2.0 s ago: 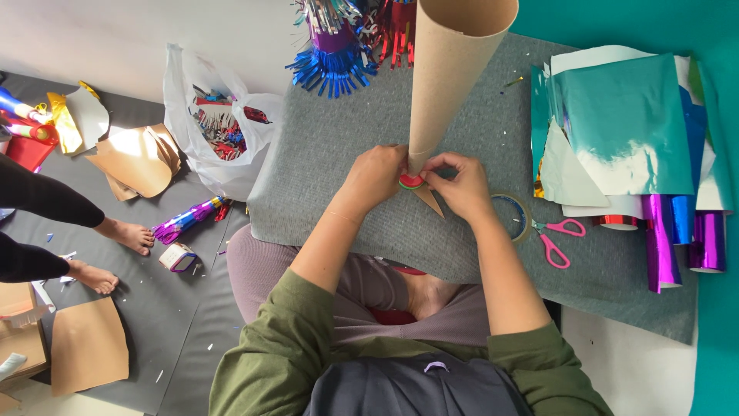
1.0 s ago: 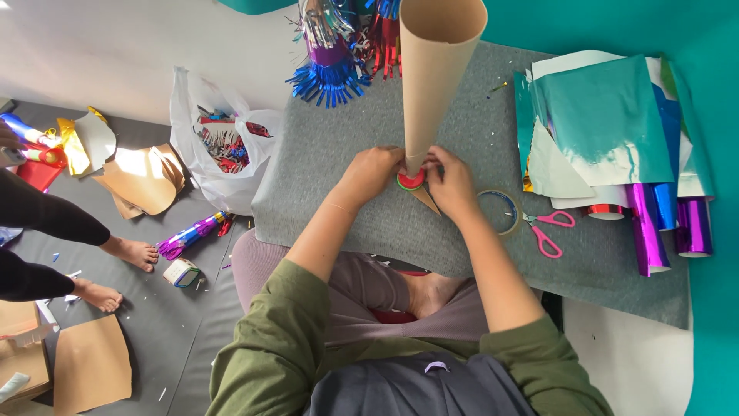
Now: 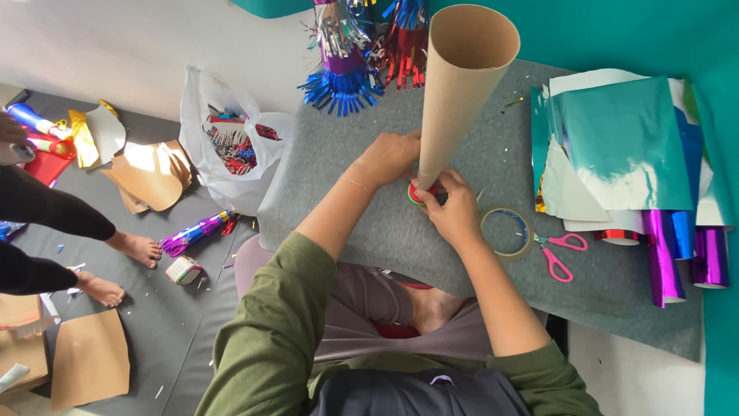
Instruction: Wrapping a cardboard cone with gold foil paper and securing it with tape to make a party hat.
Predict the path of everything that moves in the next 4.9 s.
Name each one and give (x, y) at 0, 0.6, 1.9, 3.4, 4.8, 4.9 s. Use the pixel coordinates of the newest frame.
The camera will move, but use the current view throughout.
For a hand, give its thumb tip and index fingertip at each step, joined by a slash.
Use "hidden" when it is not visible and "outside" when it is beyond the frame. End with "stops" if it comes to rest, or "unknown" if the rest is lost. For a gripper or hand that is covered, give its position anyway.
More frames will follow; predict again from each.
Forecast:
brown cardboard cone with red tip: (457, 92) (460, 107) (458, 129) (476, 90) stops
left hand: (414, 176)/(424, 149) (416, 178)/(420, 154) (440, 189)/(435, 175) (431, 191)/(432, 188) (434, 199)/(429, 172) (433, 198)/(430, 166)
right hand: (414, 192)/(425, 178) (417, 191)/(427, 182) (429, 190)/(436, 184) (429, 196)/(444, 195) (434, 191)/(442, 188) (432, 189)/(442, 186)

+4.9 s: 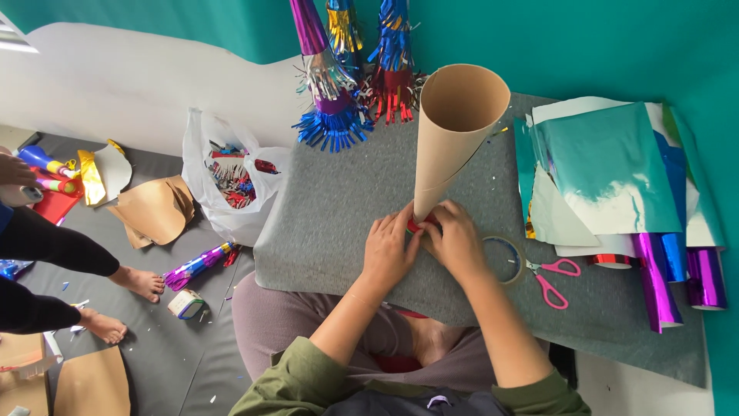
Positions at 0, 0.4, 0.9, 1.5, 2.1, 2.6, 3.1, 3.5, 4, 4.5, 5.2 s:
brown cardboard cone with red tip: (449, 139) (467, 124) (523, 75) (530, 83) stops
gold foil sheet with white back: (674, 129) (674, 129) (674, 129) (674, 129) (674, 129) (674, 129) (676, 150) (674, 157) (685, 110) (596, 175) (444, 287)
triangular white-backed foil scrap: (553, 214) (553, 214) (553, 214) (553, 214) (562, 218) (623, 170) (623, 142) stops
left hand: (420, 232)/(415, 203) (411, 217)/(422, 182) (434, 219)/(439, 193) (433, 219)/(439, 205) (432, 218)/(438, 204) (432, 219)/(439, 205) (431, 221)/(438, 206) (432, 220)/(439, 206) (432, 220)/(439, 207) (436, 218)/(442, 211) (405, 247)/(406, 239)
right hand: (420, 223)/(429, 219) (423, 225)/(434, 210) (444, 184)/(473, 173) (551, 228)/(596, 211) (556, 240)/(586, 225) (624, 193)/(635, 171) (701, 216)/(714, 201) (676, 204)/(701, 198) outside unknown

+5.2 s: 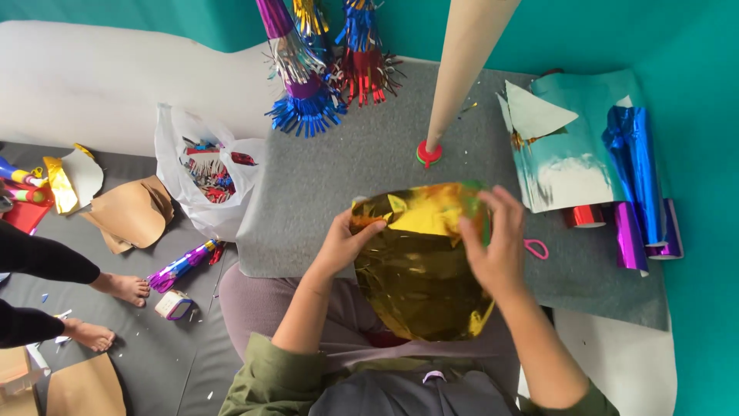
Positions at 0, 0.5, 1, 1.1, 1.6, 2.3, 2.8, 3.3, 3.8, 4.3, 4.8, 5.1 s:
brown cardboard cone with red tip: (464, 60) (464, 60) (464, 60) (464, 60) (464, 60) (464, 60) (464, 60) (434, 85) (409, 140) (428, 126) (408, 112) (411, 117)
gold foil sheet with white back: (423, 260) (442, 145) (464, 36) (460, 38) (466, 40) (475, 35) (439, 46) (403, 75) (400, 114) (411, 111) (396, 115) (400, 118)
left hand: (382, 225)/(383, 217) (385, 85)/(342, 65) (467, 98)/(407, 47) (476, 90)/(410, 37) (487, 61)/outside (489, 76)/(452, 5) (432, 128)/(385, 90) (387, 208)/(407, 179) (387, 218)/(403, 229) (391, 227)/(395, 244) (386, 220)/(392, 241) (403, 222)/(404, 250)
right hand: (458, 225)/(472, 203) (543, 107)/(560, 96) outside outside (527, 6)/(512, 0) (544, 8)/(506, 9) (482, 12)/(518, 10) unknown

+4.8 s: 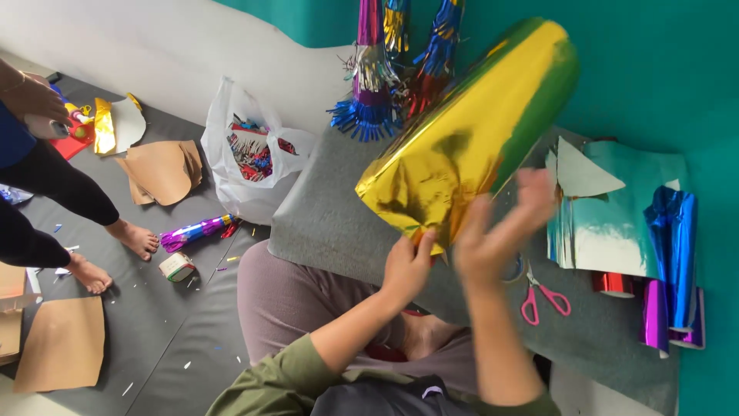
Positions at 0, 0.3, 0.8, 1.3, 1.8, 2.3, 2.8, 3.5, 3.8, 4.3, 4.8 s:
brown cardboard cone with red tip: (491, 133) (497, 137) (529, 140) (529, 129) (511, 119) (407, 126) (372, 155) (377, 154) (382, 151) (379, 149) (383, 143)
gold foil sheet with white back: (471, 133) (476, 136) (519, 133) (503, 131) (484, 116) (392, 108) (375, 139) (373, 140) (371, 139) (367, 136) (373, 134)
left hand: (429, 230)/(427, 252) (443, 237)/(437, 264) (453, 245)/(459, 234) (457, 228)/(436, 206) (447, 219)/(423, 195) (452, 196)/(432, 171) (402, 167)/(394, 160) (409, 171)/(399, 169) (412, 168)/(402, 167) (411, 169)/(400, 167) (420, 175)/(413, 166)
right hand: (495, 186)/(543, 169) (467, 186)/(511, 166) (497, 166)/(534, 149) (492, 181)/(515, 156) (462, 217)/(477, 200) (441, 226)/(451, 216) (414, 272)/(457, 237) (451, 255)/(459, 244) (457, 255)/(465, 249) (449, 256)/(461, 246) (459, 259)/(468, 228)

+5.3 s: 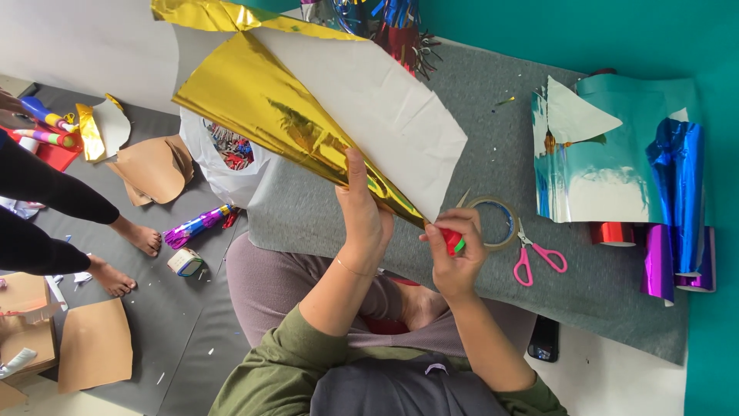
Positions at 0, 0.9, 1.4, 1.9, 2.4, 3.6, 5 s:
brown cardboard cone with red tip: (294, 125) (296, 121) (309, 157) (317, 173) (308, 180) (270, 134) (387, 126)
gold foil sheet with white back: (318, 110) (313, 121) (320, 152) (317, 171) (312, 178) (278, 133) (379, 109)
left hand: (345, 147)/(359, 142) (375, 150)/(363, 133) (236, 119)/(268, 94) (185, 120)/(220, 95) (156, 142)/(193, 115) (360, 162)/(347, 149) (433, 207)/(420, 200)
right hand: (428, 224)/(434, 221) (421, 230)/(440, 214) (435, 241)/(438, 232) (441, 244)/(440, 235) (438, 240)/(434, 230) (413, 234)/(430, 217) (412, 221)/(417, 199)

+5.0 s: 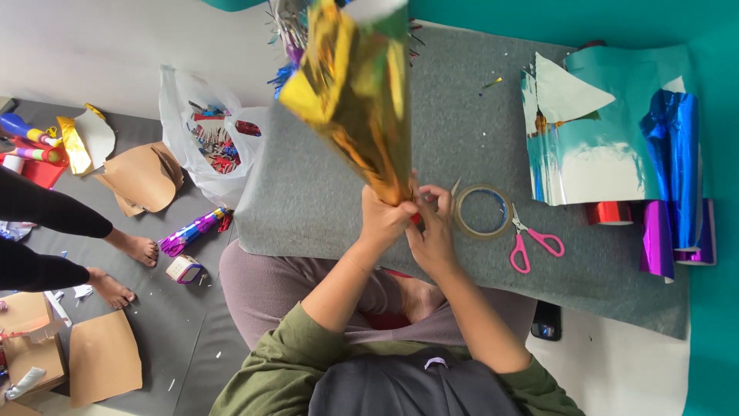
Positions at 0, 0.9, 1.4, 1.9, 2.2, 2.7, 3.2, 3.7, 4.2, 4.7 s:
brown cardboard cone with red tip: (369, 121) (411, 128) (408, 129) (424, 130) (425, 135) (421, 133) (423, 138) (425, 132) (436, 138) (441, 141)
gold foil sheet with white back: (360, 104) (416, 105) (418, 105) (451, 117) (458, 122) (448, 119) (449, 127) (453, 118) (467, 124) (475, 129)
roll of clear tape: (482, 211) (470, 210) (467, 195) (466, 188) (467, 187) (466, 203) (466, 211) (463, 205) (468, 208) (468, 209)
left hand: (422, 204)/(409, 197) (440, 191)/(435, 176) (443, 199)/(439, 183) (451, 199)/(441, 190) (450, 199)/(436, 197) (448, 205)/(438, 202) (450, 209)/(439, 207) (450, 207)/(438, 207) (454, 209)/(438, 209) (461, 209)/(431, 216)
right hand: (405, 216)/(408, 193) (502, 225)/(494, 215) (501, 205)/(490, 197) (470, 194)/(460, 181) (480, 186)/(480, 171) (489, 198)/(469, 207) (486, 208)/(461, 216) (480, 194)/(454, 198) (481, 200)/(452, 197) (486, 197)/(455, 193)

